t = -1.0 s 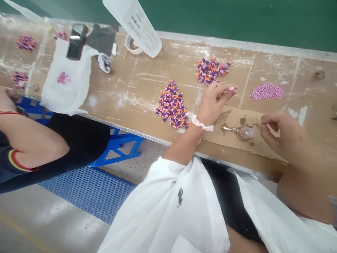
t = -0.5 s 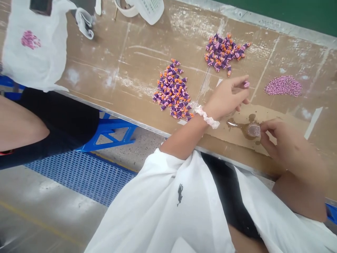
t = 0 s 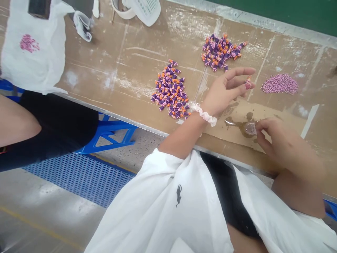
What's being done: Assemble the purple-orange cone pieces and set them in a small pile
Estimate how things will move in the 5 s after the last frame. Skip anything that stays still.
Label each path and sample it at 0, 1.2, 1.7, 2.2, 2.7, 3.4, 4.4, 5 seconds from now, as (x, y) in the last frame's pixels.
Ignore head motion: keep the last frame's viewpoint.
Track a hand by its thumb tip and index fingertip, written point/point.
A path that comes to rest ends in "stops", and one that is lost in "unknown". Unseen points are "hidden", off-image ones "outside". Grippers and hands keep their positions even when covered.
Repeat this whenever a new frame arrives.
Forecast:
purple-orange cone piece: (249, 83) (274, 121) (270, 121) (226, 66) hidden hidden hidden hidden
thin wooden toothpick: (255, 124) (278, 120) (272, 123) (277, 107) (280, 95) (279, 97) (282, 98) (281, 114)
left hand: (250, 86)/(256, 71) (283, 121)/(269, 120) (283, 123)/(267, 122) (229, 66)/(229, 54) (237, 77)/(242, 75) (238, 78)/(242, 77) (246, 83)/(250, 83) (290, 127)/(279, 126)
right hand: (259, 133)/(258, 133) (272, 128)/(288, 130) (269, 128)/(275, 129) (297, 106)/(294, 105) (288, 104)/(278, 101) (283, 102)/(281, 99) (284, 106)/(283, 100) (282, 121)/(296, 112)

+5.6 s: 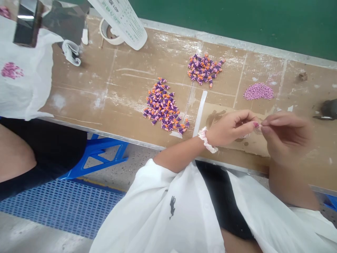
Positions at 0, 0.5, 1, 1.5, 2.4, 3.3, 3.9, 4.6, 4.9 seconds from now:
purple-orange cone piece: hidden hidden hidden hidden hidden (258, 128) (259, 132) (259, 131) (264, 135)
thin wooden toothpick: (261, 120) (261, 122) (262, 121) (243, 128) (251, 128) (266, 132) (262, 131) (262, 131) (271, 139)
left hand: (265, 124)/(254, 129) (257, 129)/(255, 135) (257, 121)/(255, 122) (246, 106)/(245, 107) (192, 125)/(185, 125) (271, 127)/(252, 132) (273, 131)/(251, 135) (270, 131)/(254, 135) (274, 136)/(260, 137)
right hand: (261, 128)/(271, 126) (258, 130)/(270, 127) (264, 129)/(274, 119) (244, 137)/(245, 135) (252, 135)/(253, 132) (266, 137)/(287, 140) (257, 137)/(270, 140) (258, 138)/(266, 138) (264, 143)/(280, 143)

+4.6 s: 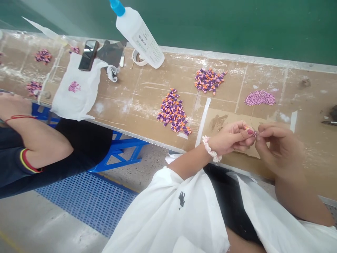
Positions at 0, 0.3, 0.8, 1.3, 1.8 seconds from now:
purple-orange cone piece: (252, 131) (255, 134) (253, 133) (212, 92) hidden
thin wooden toothpick: (258, 132) (264, 138) (262, 131) hidden hidden
left hand: (259, 130)/(249, 135) (261, 134)/(254, 137) (260, 137)/(255, 135) (209, 87)/(212, 89) (206, 153)/(209, 149)
right hand: (255, 139)/(260, 138) (258, 142)/(269, 141) (261, 133)/(267, 133) (276, 126)/(278, 126) (249, 134)/(244, 135)

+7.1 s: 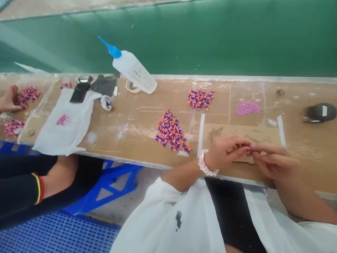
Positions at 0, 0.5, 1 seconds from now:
left hand: (251, 151)/(254, 146) (250, 152)/(253, 146) (253, 155)/(255, 154)

